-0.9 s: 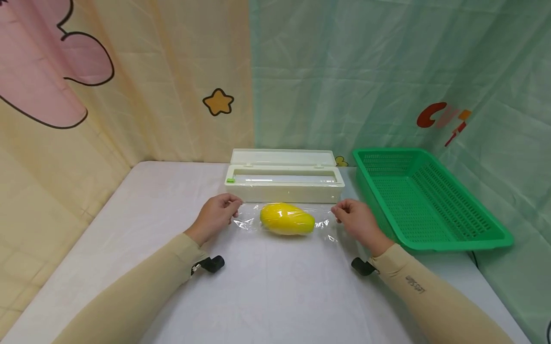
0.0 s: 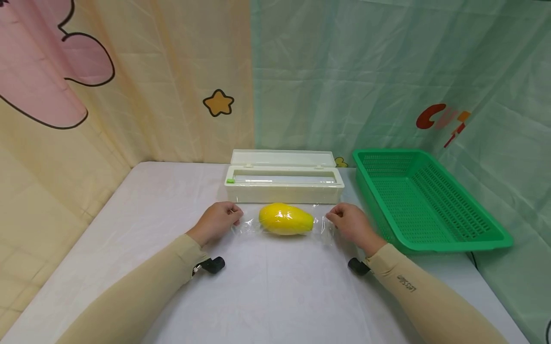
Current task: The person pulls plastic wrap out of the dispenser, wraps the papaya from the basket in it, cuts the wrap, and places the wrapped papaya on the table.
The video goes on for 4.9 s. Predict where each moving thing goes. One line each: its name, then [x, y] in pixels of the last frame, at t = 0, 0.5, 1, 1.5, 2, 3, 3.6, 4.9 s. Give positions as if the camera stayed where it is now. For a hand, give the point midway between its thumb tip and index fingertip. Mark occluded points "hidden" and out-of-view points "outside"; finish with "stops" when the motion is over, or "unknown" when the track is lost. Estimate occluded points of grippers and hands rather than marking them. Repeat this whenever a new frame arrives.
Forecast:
yellow papaya: [286, 219] [286, 220] [285, 220] [286, 223] [285, 230] [287, 230] [286, 221] [287, 219]
left hand: [238, 217] [239, 222] [241, 223] [240, 221] [239, 219] [254, 228] [251, 226] [265, 217]
right hand: [328, 219] [325, 222] [325, 223] [324, 218] [315, 233] [319, 228] [318, 226] [306, 225]

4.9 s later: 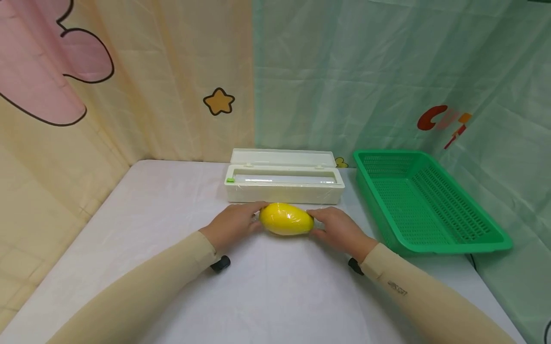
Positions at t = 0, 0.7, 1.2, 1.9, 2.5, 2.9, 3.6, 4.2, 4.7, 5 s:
yellow papaya: [287, 219] [286, 216] [285, 213] [285, 203] stops
clear plastic wrap sheet: [287, 217] [286, 214] [285, 211] [285, 202] stops
left hand: [264, 217] [264, 213] [262, 209] [258, 200] [264, 201] [264, 200] [268, 203] stops
right hand: [306, 226] [304, 217] [305, 211] [307, 202] [306, 200] [296, 209] [298, 204] stops

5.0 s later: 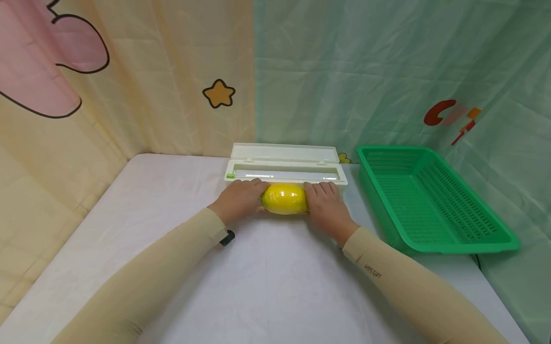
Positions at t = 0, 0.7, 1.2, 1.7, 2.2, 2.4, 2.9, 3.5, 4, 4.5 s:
yellow papaya: [285, 199] [286, 199] [287, 201] [286, 201] [285, 201] [285, 202] [284, 205] [283, 208] stops
left hand: [268, 200] [267, 201] [267, 203] [266, 202] [266, 204] [266, 203] [263, 202] [260, 207] [257, 205] [249, 204]

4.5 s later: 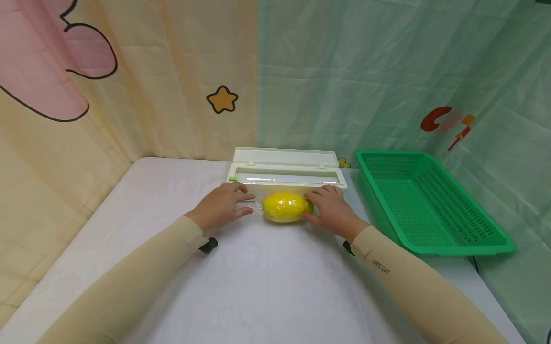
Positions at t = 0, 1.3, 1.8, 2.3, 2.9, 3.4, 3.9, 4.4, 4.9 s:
yellow papaya: [287, 207] [286, 208] [277, 216] stops
clear plastic wrap sheet: [285, 205] [283, 205] [255, 212] stops
left hand: [251, 206] [230, 178] [231, 176] [234, 175] stops
right hand: [301, 208] [300, 203] [298, 198] [293, 194] [276, 186] [249, 174] [231, 173] [231, 178] [230, 179]

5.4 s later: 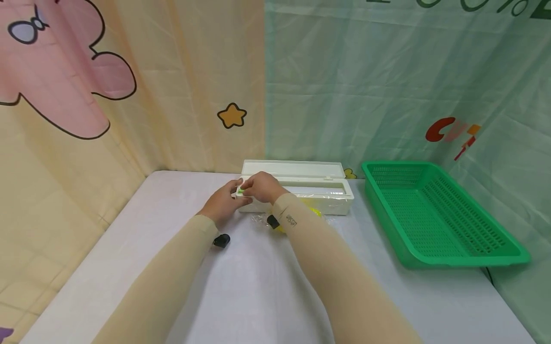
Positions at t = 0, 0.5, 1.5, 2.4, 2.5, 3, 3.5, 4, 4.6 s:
small green slide cutter: [241, 191] [243, 191] [253, 192] [280, 192] [282, 192] [290, 192] [293, 193] stops
right hand: [240, 191] [243, 192] [253, 193] [280, 194] [282, 194] [290, 194] [292, 194] [294, 194] [297, 194]

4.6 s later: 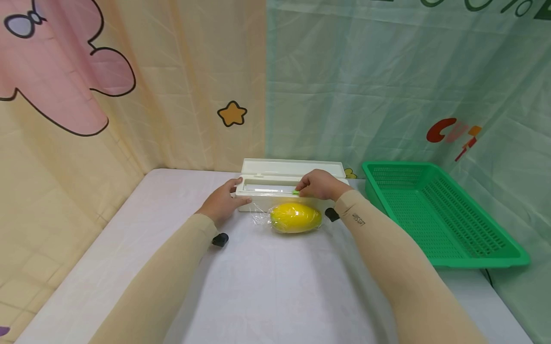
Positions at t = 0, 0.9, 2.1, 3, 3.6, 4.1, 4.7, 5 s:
small green slide cutter: [296, 192] [329, 194] [345, 194] [349, 195] [349, 193] [345, 193] [348, 192] hidden
right hand: [297, 194] [330, 195] [345, 195] [351, 194] [350, 193] [340, 198] [347, 194] [336, 198]

